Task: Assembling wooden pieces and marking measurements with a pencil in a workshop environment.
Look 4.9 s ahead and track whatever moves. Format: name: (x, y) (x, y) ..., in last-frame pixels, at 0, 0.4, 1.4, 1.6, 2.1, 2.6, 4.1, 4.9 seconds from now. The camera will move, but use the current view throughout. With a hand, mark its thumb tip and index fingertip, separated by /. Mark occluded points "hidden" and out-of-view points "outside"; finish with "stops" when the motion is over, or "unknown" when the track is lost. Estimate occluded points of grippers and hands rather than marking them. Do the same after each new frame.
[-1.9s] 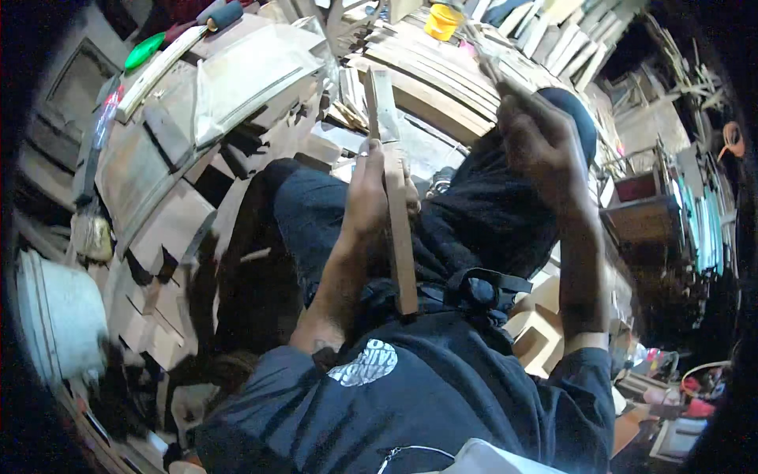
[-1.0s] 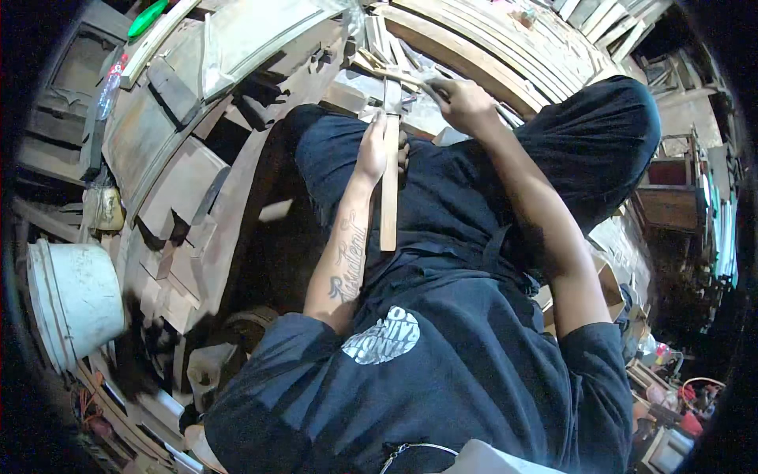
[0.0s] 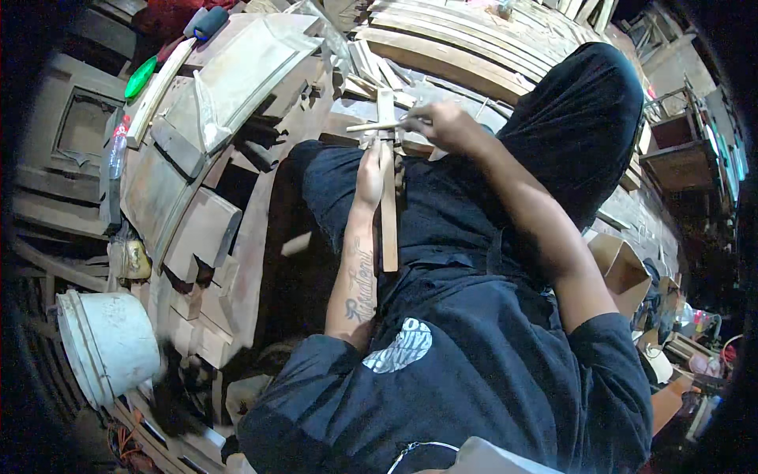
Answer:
thin wooden stick: (388, 124) (401, 107) (391, 123) (393, 117) (402, 104) (404, 100) (405, 111) (403, 109)
left hand: (371, 138)/(392, 147) (376, 135)/(399, 144) (374, 131)/(397, 137) (377, 137)/(399, 148) (381, 135)/(404, 146) (388, 135)/(405, 138) (383, 141)/(398, 145) (376, 137)/(393, 136)
right hand: (407, 122)/(412, 117) (414, 114)/(421, 106) (412, 127)/(410, 118) (414, 120)/(413, 112) (418, 110)/(418, 101) (421, 106)/(421, 98) (417, 119)/(414, 109) (417, 110)/(426, 112)

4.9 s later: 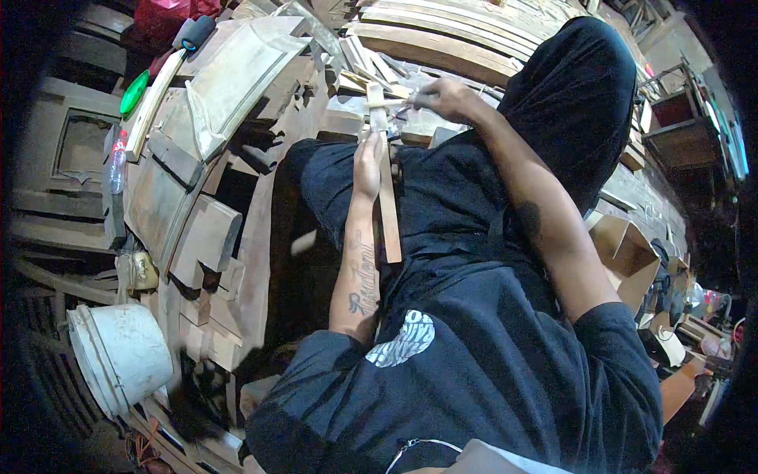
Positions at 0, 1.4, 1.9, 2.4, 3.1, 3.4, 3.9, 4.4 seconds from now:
thin wooden stick: (394, 102) (398, 98) (395, 95) (387, 109) (385, 96) (387, 90) (398, 99) (381, 121)
left hand: (369, 132)/(386, 130) (368, 134)/(383, 135) (380, 129)/(397, 130) stops
right hand: (408, 102)/(417, 103) (405, 101)/(419, 96) (413, 105)/(408, 93) (407, 108)/(407, 107) (408, 98)/(410, 97) (410, 96)/(417, 94) (410, 103)/(413, 103) (407, 115)/(407, 115)

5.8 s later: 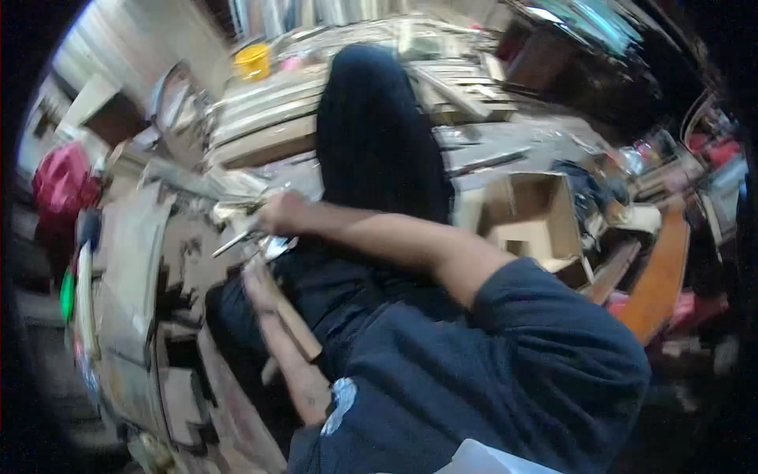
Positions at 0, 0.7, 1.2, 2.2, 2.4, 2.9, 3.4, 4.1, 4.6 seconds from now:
long wooden sanding strip: (277, 299) (283, 285) (264, 298) (362, 228) (371, 209) (290, 224) (263, 282) (281, 279) (281, 277)
thin wooden stick: (240, 238) (251, 239) (231, 220) (370, 139) (375, 103) (422, 106) (243, 217) (251, 159) (272, 186)
left hand: (251, 264)/(258, 260) (259, 265)/(272, 258) (234, 277)/(260, 279) (350, 169)/(363, 170) (366, 154)/(375, 174) (253, 178)/(289, 181) (227, 248)/(253, 243) (253, 246)/(266, 241) (256, 245)/(278, 254)
right hand: (261, 231)/(267, 226) (259, 236)/(283, 228) (243, 217)/(258, 210) (395, 139)/(398, 131) (400, 114)/(402, 110) (448, 125)/(442, 124) (270, 201)/(267, 190) (275, 161)/(276, 152) (293, 178)/(294, 169)

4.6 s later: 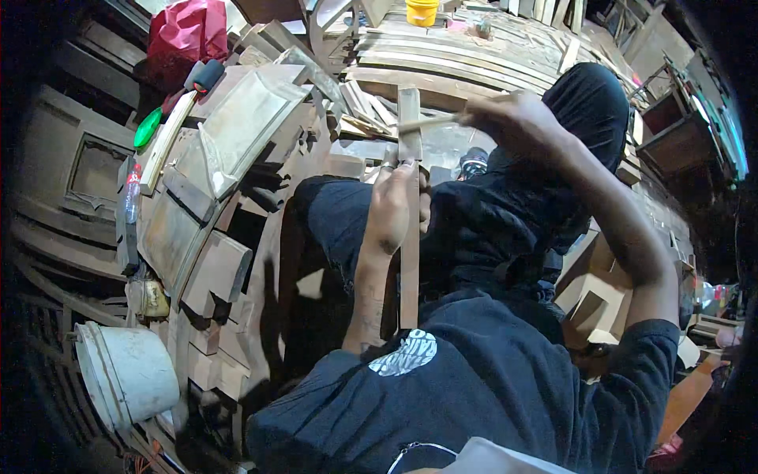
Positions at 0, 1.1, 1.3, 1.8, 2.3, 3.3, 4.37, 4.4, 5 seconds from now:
long wooden sanding strip: (410, 205) (414, 208) (421, 210) (427, 210) (410, 192) (406, 187) stops
thin wooden stick: (445, 120) (441, 134) (455, 118) (441, 105) (419, 133) (420, 107) stops
left hand: (405, 163)/(418, 183) (411, 165)/(421, 173) (421, 163)/(428, 172) (428, 164)/(433, 172) (409, 151)/(421, 165) (403, 149)/(409, 157) (399, 150)/(410, 158) (399, 150)/(411, 158) (401, 151)/(405, 151)
right hand: (471, 125)/(474, 118) (464, 139)/(473, 135) (464, 123)/(478, 125) (461, 114)/(467, 115) (439, 141)/(442, 140) (428, 114)/(437, 119) (423, 120)/(435, 123) (423, 114)/(436, 117) (426, 111)/(441, 112)

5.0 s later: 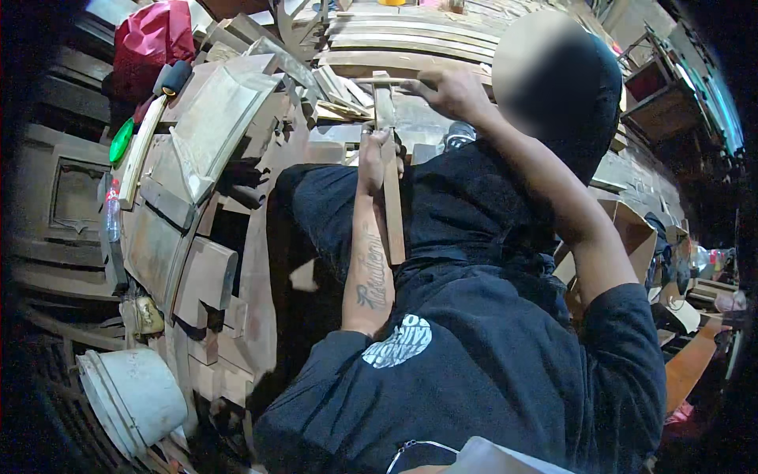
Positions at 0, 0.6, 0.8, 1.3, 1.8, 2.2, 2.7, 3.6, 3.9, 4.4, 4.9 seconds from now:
thin wooden stick: (396, 81) (393, 52) (397, 69) (392, 92) (377, 116) (381, 113) (394, 95) (384, 91) (384, 88) (383, 83) (377, 105)
left hand: (384, 129)/(387, 129) (382, 128)/(386, 128) (380, 127)/(389, 132) (378, 130)/(388, 132) (379, 128)/(392, 143) (382, 128)/(392, 140) (386, 130)/(398, 134) (380, 129)/(392, 138) (380, 130)/(393, 138) (375, 129)/(390, 136) (374, 134)/(386, 140)
right hand: (406, 86)/(422, 86) (417, 62)/(410, 71) (415, 76)/(411, 87) (410, 97)/(402, 97) (414, 119)/(408, 110) (416, 111)/(411, 107) (418, 98)/(411, 94) (402, 96)/(414, 98) (399, 94)/(414, 97) (400, 86)/(414, 92) (397, 107)/(411, 108)

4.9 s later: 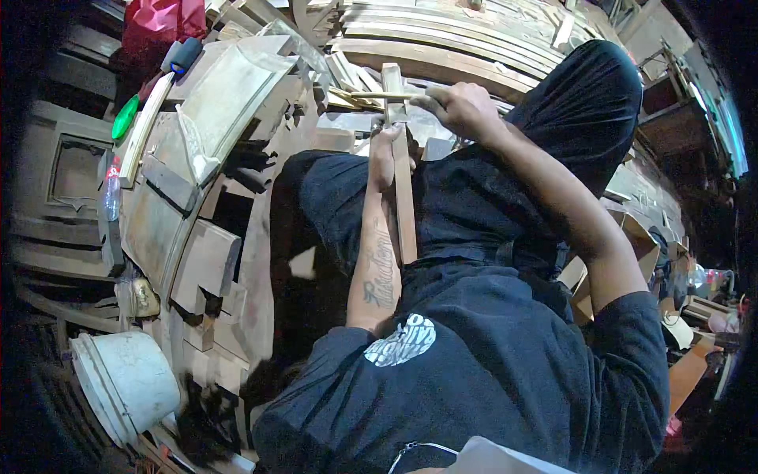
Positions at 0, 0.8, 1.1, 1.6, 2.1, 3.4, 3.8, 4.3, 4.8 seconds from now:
long wooden sanding strip: (400, 164) (397, 160) (401, 161) (406, 162) (404, 163) (424, 174) (413, 162) (433, 174) (408, 165)
thin wooden stick: (398, 95) (454, 59) (467, 73) (444, 72) (422, 112) (423, 68) (444, 69) (431, 73) (443, 111)
left hand: (392, 124)/(404, 131) (366, 115)/(393, 118) (372, 115)/(396, 119) (379, 111)/(406, 118) (369, 110)/(403, 115) (405, 120)/(433, 123) (388, 110)/(418, 125) (414, 121)/(441, 131) (395, 116)/(416, 129)
right hand: (418, 99)/(431, 102) (465, 56)/(451, 34) (470, 54)/(465, 28) (462, 92)/(449, 78) (448, 142)/(429, 106) (445, 86)/(449, 77) (467, 89)/(470, 78) (450, 88)/(455, 85) (468, 136)/(471, 125)

